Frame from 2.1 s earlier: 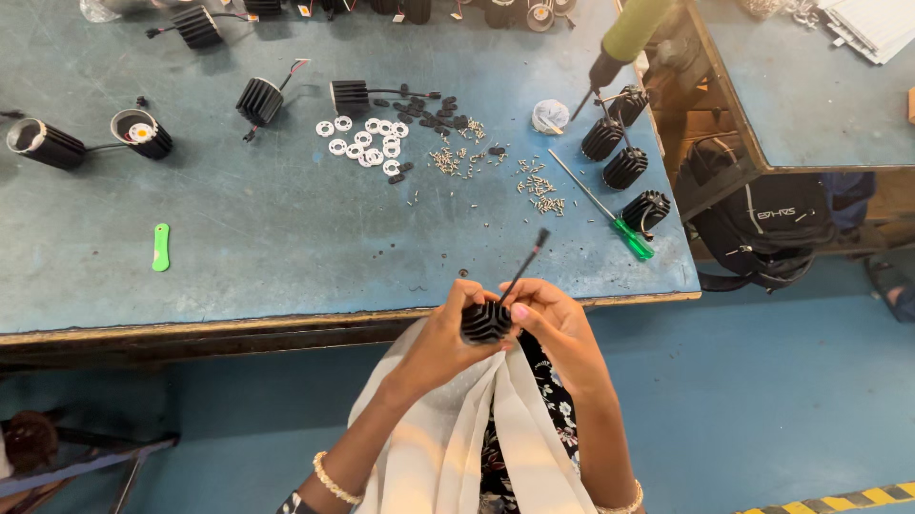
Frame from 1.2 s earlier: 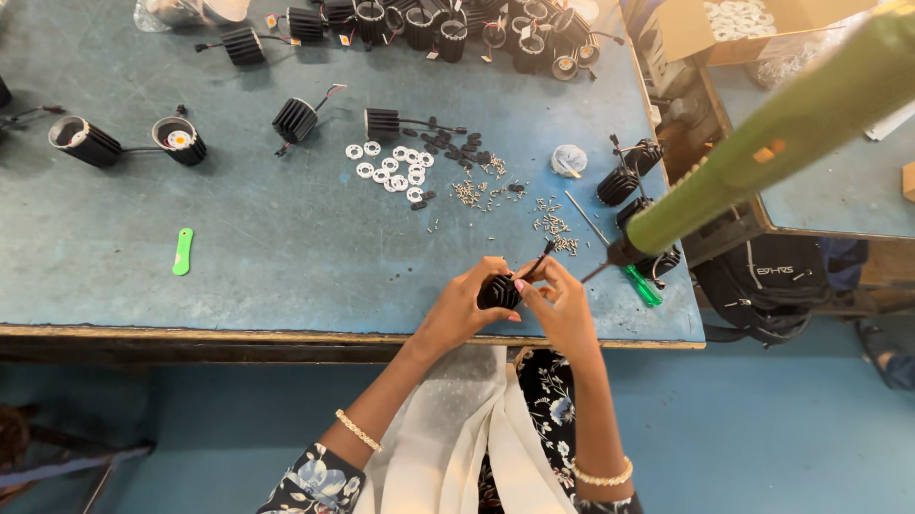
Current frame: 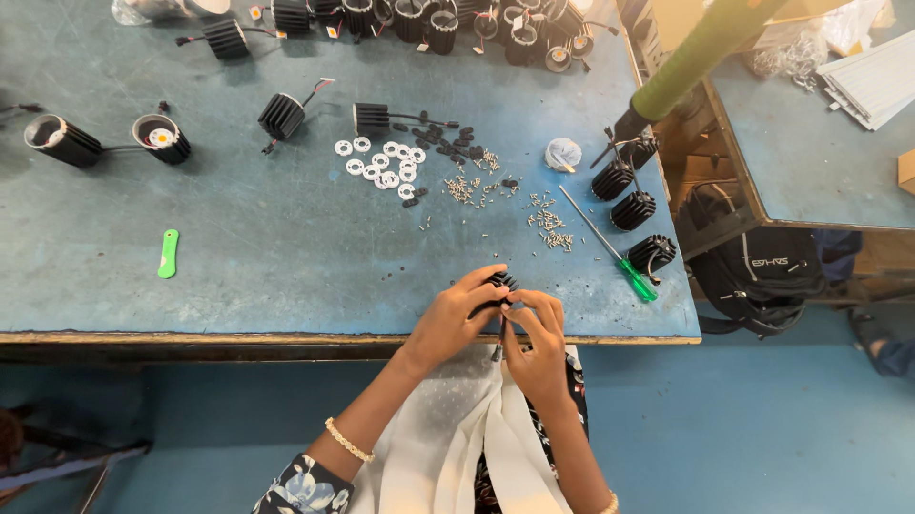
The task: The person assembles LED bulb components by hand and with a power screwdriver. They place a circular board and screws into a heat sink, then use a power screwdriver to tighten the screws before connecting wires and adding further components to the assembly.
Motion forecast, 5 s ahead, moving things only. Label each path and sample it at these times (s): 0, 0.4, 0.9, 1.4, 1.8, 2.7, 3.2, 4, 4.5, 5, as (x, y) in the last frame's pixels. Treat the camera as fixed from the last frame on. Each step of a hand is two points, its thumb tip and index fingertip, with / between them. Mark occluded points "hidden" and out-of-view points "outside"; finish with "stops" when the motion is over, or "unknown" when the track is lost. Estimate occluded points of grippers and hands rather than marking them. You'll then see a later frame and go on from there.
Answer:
black finned heat sink with cable: (497, 290) (496, 293) (490, 290) (490, 289) (486, 290) (487, 291) (495, 291) (492, 292) (488, 293) (475, 291)
small black oval clip: (420, 191) (420, 191) (421, 195) (517, 261) hidden hidden hidden hidden hidden hidden
left hand: (497, 309)/(503, 292) (495, 311)/(498, 294) (494, 311)/(495, 293) (491, 305)/(490, 307) (496, 308)/(493, 309) outside unknown
right hand: (507, 321)/(506, 312) (467, 218)/(461, 205) (422, 201)/(421, 194) (518, 270)/(521, 256) (508, 294)/(507, 282) (500, 304)/(497, 289) (504, 303)/(502, 290) (504, 301)/(502, 289) (501, 302)/(500, 291) (490, 303)/(487, 291)

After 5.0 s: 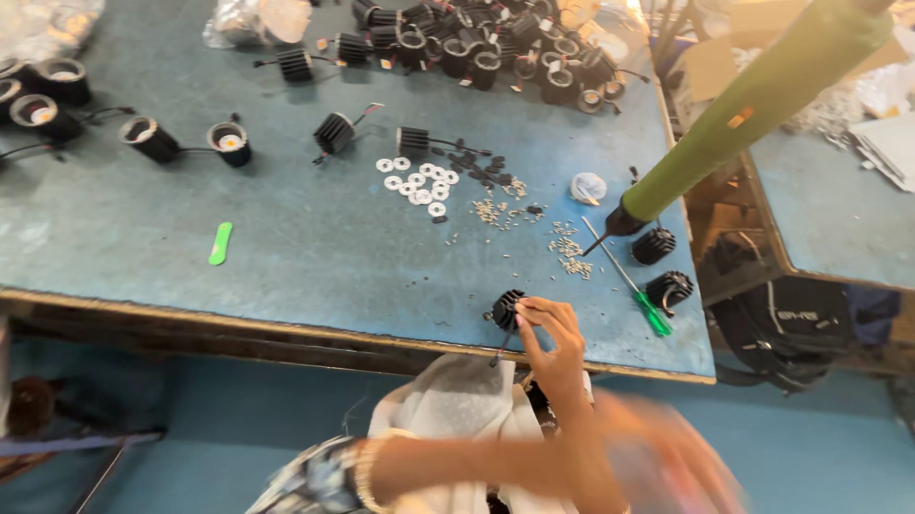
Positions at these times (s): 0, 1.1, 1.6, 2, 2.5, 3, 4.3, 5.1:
black finned heat sink with cable: (508, 310) (521, 314) (524, 314) (527, 311) (526, 310) (524, 310) stops
olive green power screwdriver: (741, 114) (741, 114) (741, 114) (741, 114) (741, 114) (741, 114) (741, 114) (820, 106)
tiny silver screw: hidden hidden hidden hidden hidden hidden (595, 272) (637, 285)
left hand: (556, 327)/(563, 303) (520, 315)/(529, 306) (523, 315)/(528, 309) (522, 314)/(529, 308) (523, 318)/(528, 310) stops
right hand: (521, 322)/(519, 311) (534, 325)/(533, 315) (531, 329)/(537, 312) (531, 329)/(546, 307) (533, 335)/(533, 295) (540, 334)/(535, 298) (595, 278)/(595, 272) (631, 288)/(635, 287)

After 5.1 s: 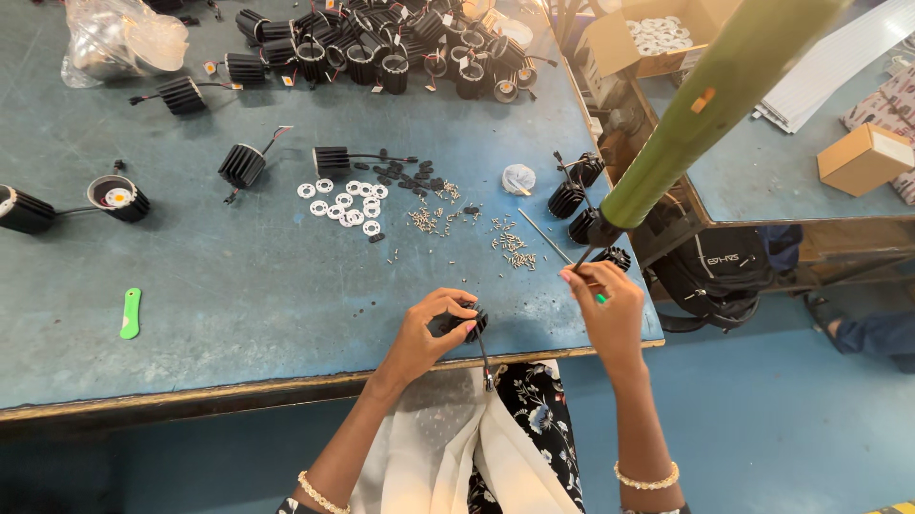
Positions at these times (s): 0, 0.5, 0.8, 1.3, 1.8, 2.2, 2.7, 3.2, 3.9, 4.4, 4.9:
olive green power screwdriver: (701, 107) (697, 99) (670, 113) (647, 127) (626, 177) (573, 192) (550, 179) (543, 182) (559, 198) (581, 212) (592, 205)
tiny silver screw: (570, 270) (557, 271) (548, 281) (534, 262) (502, 296) (468, 297) hidden hidden hidden hidden hidden
right hand: (565, 274)/(569, 271) (554, 275)/(565, 273) (547, 285)/(553, 284) (606, 211)/(619, 126) (687, 223)/(609, 199) (633, 245)/(572, 218) (619, 234)/(556, 224) (603, 251)/(549, 233) (598, 260)/(550, 231) (598, 254)/(546, 227) (599, 244)/(548, 222)

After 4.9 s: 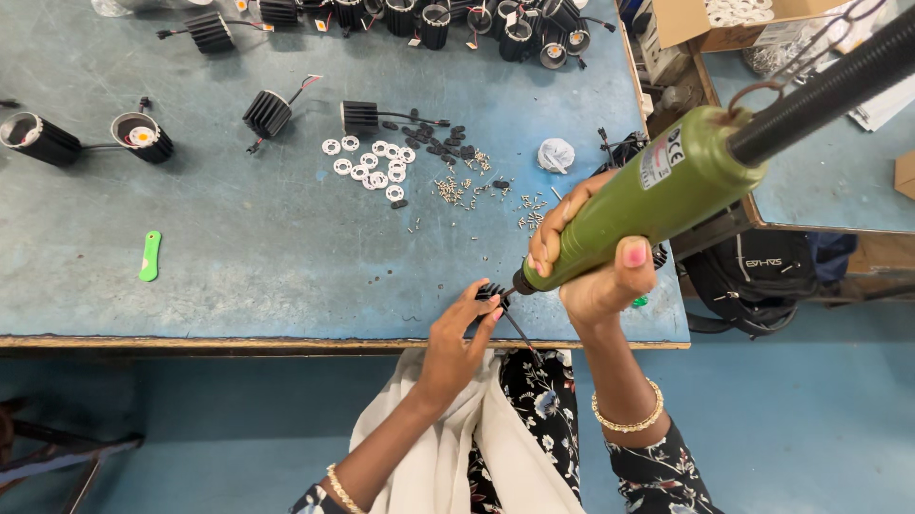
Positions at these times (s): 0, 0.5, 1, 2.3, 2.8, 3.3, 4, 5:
olive green power screwdriver: (640, 200) (631, 190) (631, 191) (613, 191) (606, 182) (598, 178) (582, 167) (673, 141)
left hand: (496, 313)/(492, 300) (493, 307)/(492, 297) (488, 303)/(493, 292) (494, 316)/(489, 290) (494, 316)/(491, 289) (490, 314)/(489, 291) (491, 314)/(490, 290) (481, 292)/(487, 279)
right hand: (638, 243)/(581, 210) (633, 232)/(575, 203) (638, 240)/(580, 205) (627, 235)/(568, 207) (625, 231)/(566, 206) (629, 233)/(565, 210) (616, 227)/(555, 204) (751, 196)/(648, 194)

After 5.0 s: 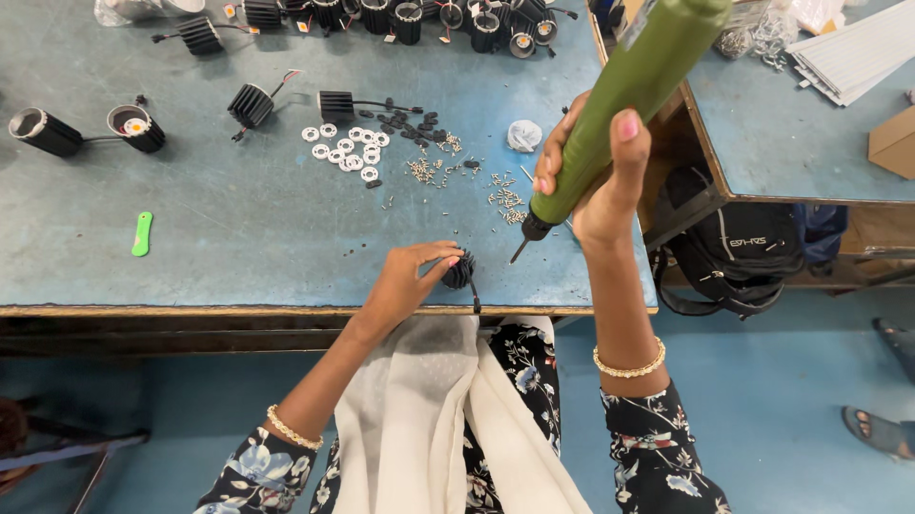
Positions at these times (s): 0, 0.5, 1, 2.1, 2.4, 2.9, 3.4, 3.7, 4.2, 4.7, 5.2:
olive green power screwdriver: (618, 107) (611, 121) (611, 126) (637, 70) stops
left hand: (454, 262)/(460, 251) (448, 269)/(456, 254) (451, 277)/(463, 262) (456, 280)/(462, 267) (457, 276)/(461, 262) (451, 276)/(459, 266) (458, 280)/(462, 266) (459, 279)/(465, 267) stops
right hand: (638, 119)/(572, 139) (629, 139)/(569, 141) (619, 144)/(565, 150) (467, 298)/(463, 315) (453, 300)/(458, 323) (453, 302)/(462, 323) (502, 272)/(496, 260) (477, 289)/(475, 266) (479, 290)/(476, 270) (479, 292)/(477, 271) (607, 33)/(607, 28)

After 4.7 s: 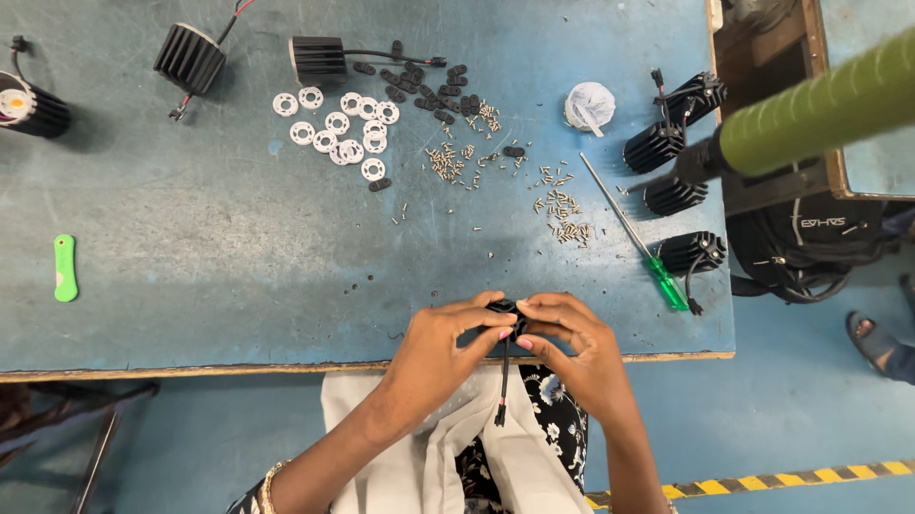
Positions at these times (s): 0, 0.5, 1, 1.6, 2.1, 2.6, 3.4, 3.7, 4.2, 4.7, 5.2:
olive green power screwdriver: (822, 103) (887, 65) (844, 286) (803, 268) (783, 248) (767, 250) (746, 249) (744, 251) outside (897, 211) outside
left hand: (502, 334)/(510, 315) (502, 326)/(507, 309) (504, 324)/(509, 305) (505, 325)/(509, 306) (493, 342)/(505, 318) (499, 340)/(507, 316) (506, 344)/(505, 313) (506, 343)/(504, 312) (505, 340)/(505, 309) (511, 343)/(499, 303) (511, 342)/(506, 286)
right hand: (523, 343)/(520, 311) outside outside/(775, 313) (885, 465)/(735, 289) (827, 442)/(700, 279) (809, 436)/(679, 281) (825, 451)/(683, 291) (819, 455)/(674, 294) outside/(834, 330) outside/(807, 274) outside/(844, 263)

